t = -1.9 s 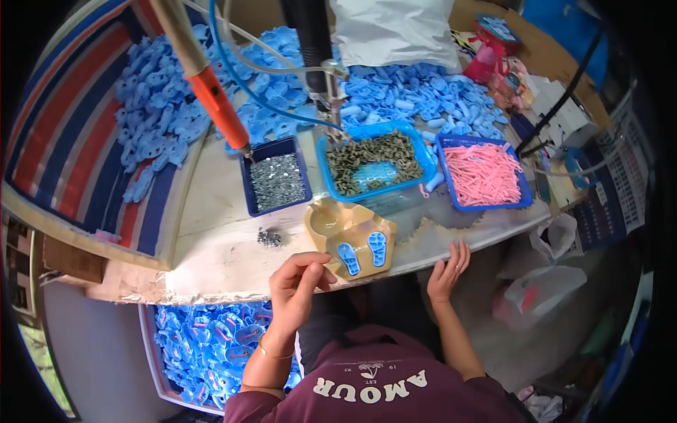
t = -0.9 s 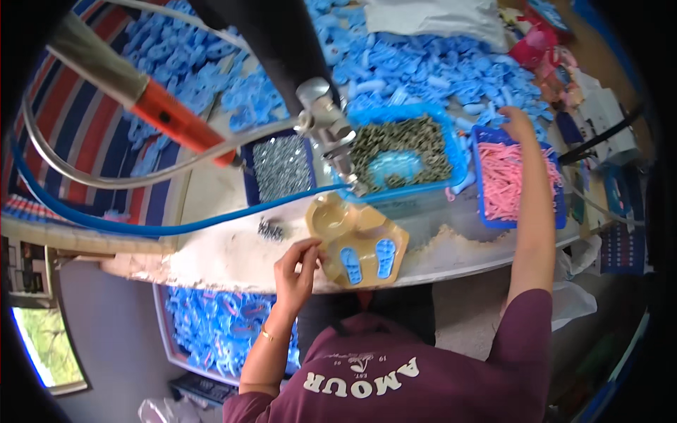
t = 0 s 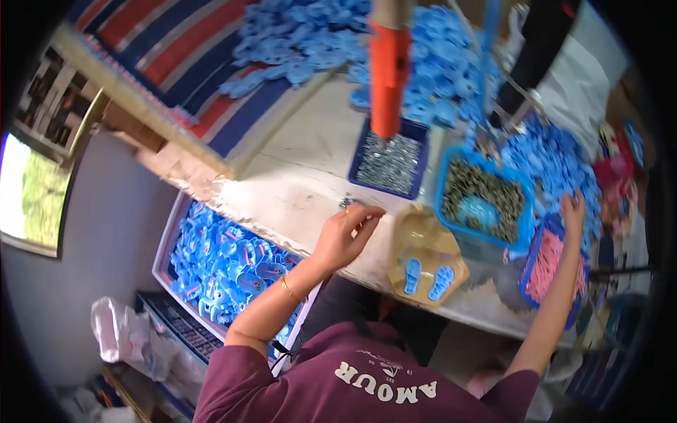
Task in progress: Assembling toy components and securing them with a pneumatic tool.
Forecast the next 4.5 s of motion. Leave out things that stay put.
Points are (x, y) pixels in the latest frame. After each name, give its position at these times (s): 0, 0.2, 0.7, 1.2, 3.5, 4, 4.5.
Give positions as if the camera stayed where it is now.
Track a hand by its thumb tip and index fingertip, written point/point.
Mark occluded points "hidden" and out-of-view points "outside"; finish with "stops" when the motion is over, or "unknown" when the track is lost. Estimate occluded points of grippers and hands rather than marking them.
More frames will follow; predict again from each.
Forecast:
left hand: (373, 221)/(379, 214) (333, 160)/(335, 150) (330, 61)/(327, 52) (345, 39)/(335, 20) unknown
right hand: (565, 194)/(571, 189) (540, 202)/(541, 196) (548, 262)/(548, 260) (543, 283)/(541, 281) (586, 334)/(593, 315) (512, 301)/(514, 297) (474, 290)/(475, 286)

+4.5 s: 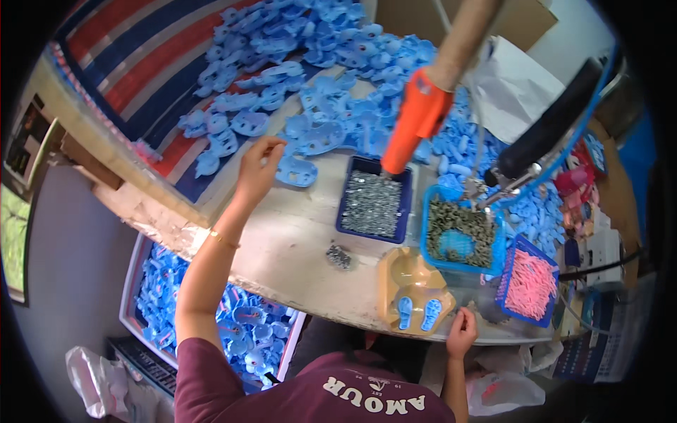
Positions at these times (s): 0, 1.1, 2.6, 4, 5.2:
left hand: (277, 147)/(281, 145) (292, 70)/(277, 55) (335, 66)/(336, 47) (374, 83)/(375, 74) (371, 102)/(381, 100)
right hand: (460, 313)/(460, 310) (464, 324)/(464, 323) (465, 329)/(468, 323) (462, 324)/(463, 323) (463, 323)/(463, 322)

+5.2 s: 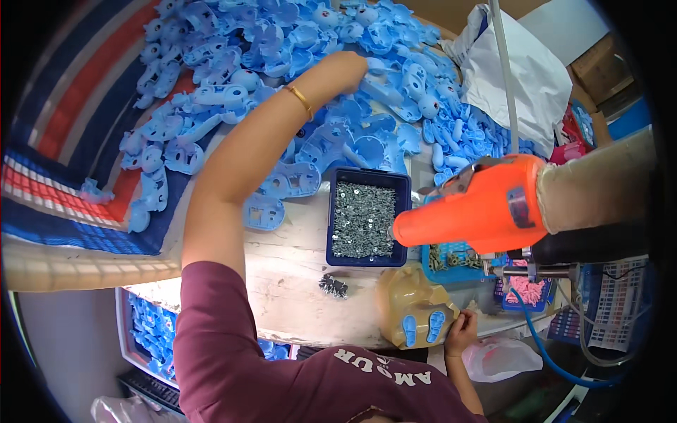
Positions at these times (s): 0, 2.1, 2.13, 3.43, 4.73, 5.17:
blue toy animal body shell: hidden (254, 44) (251, 44) (259, 297) (421, 308) (422, 308)
left hand: (344, 83)/(356, 79) (254, 69)/(242, 52) (252, 69)/(241, 51) (239, 343)/(274, 287) (411, 336)/(421, 316) (422, 324)/(428, 298)
right hand: (462, 315)/(461, 312) (462, 314)/(461, 313) (461, 314)/(461, 312) (460, 313)/(460, 308) (435, 321)/(444, 293) (433, 320)/(441, 298)

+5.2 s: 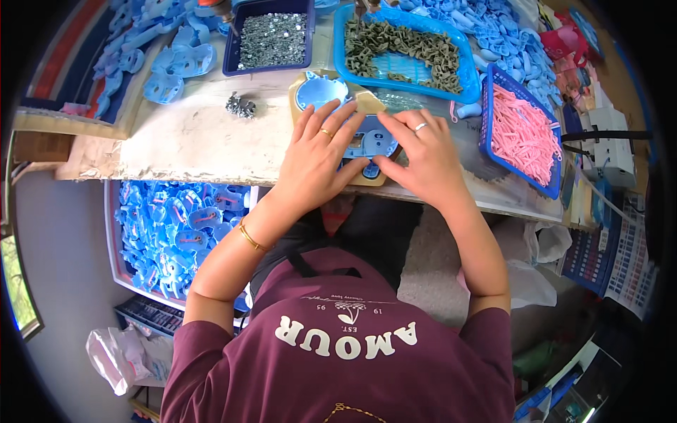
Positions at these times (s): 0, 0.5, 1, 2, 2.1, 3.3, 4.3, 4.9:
small olive plastic part: hidden hidden hidden hidden hidden (430, 53) (398, 138) (380, 130)
right hand: (382, 158)/(381, 117) (376, 162)/(378, 121) (400, 142)/(397, 115) (406, 50)/(401, 36) (403, 52)/(399, 34) (426, 57)/(427, 47) (514, 126)/(517, 120) (540, 117)/(540, 122)

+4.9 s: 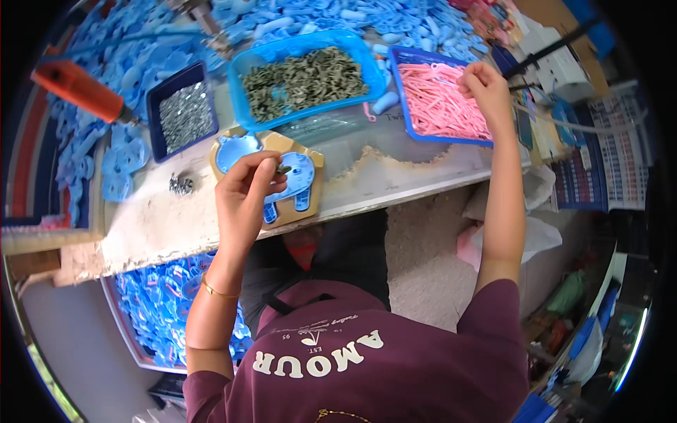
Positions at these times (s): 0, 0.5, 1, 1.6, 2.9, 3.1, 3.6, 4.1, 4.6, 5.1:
blue toy animal body shell: (284, 171) (284, 171) (284, 171) (284, 171) (267, 167) (274, 170) (263, 175) stops
small olive plastic part: (282, 169) (278, 171) (272, 181) (260, 186) hidden hidden (260, 186) stops
pink plastic lever: (463, 85) (312, 158) (301, 173) (279, 177) (289, 170) (305, 166) stops
orange electric screwdriver: (83, 90) (83, 90) (83, 90) (83, 90) (83, 90) (83, 90) (129, 49) (184, 38) (208, 37) (218, 42)
left hand: (271, 161)/(277, 155) (270, 153)/(280, 160) (265, 163)/(277, 167) (219, 173)/(222, 166) (269, 205)/(265, 183) (270, 206)/(266, 182) (196, 125)/(189, 123) (215, 118)/(205, 111) (205, 111)/(203, 110) (252, 161)/(251, 151)
right hand: (461, 74)/(464, 79) (325, 160)/(323, 152) (300, 177)/(287, 162) (275, 182)/(273, 176) (302, 170)/(306, 167) (219, 147)/(209, 114) (128, 89)/(134, 49) (176, 81)/(177, 44) (189, 89)/(189, 52) (182, 106)/(180, 76)

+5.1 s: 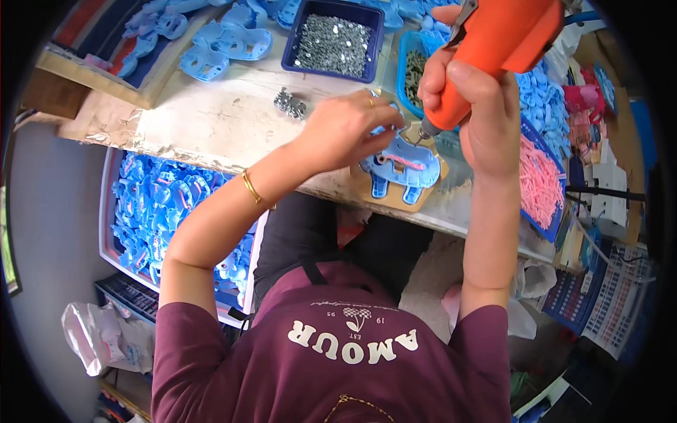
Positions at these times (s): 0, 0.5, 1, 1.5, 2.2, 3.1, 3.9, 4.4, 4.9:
blue toy animal body shell: (400, 159) (392, 132) (405, 151) (403, 151) (404, 152) (395, 150) (402, 154) (394, 151) hidden
orange electric screwdriver: (495, 44) (508, 80) (497, 89) (500, 93) (496, 95) (273, 18) stops
black pneumatic screwdriver with blue hose: hidden hidden hidden hidden hidden hidden (480, 86) (493, 59) hidden
left hand: (390, 132)/(396, 124) (414, 177)/(412, 162) (403, 187)/(407, 164) (403, 185)/(404, 165) (404, 185)/(404, 168) (368, 192)/(384, 168) (373, 189)/(384, 170) (372, 180)/(381, 168) (170, 225)/(172, 187)
right hand: (449, 61)/(435, 27) (456, 85)/(450, 67) (466, 100)/(456, 82) (464, 100)/(463, 87) (458, 105)/(453, 92) unknown

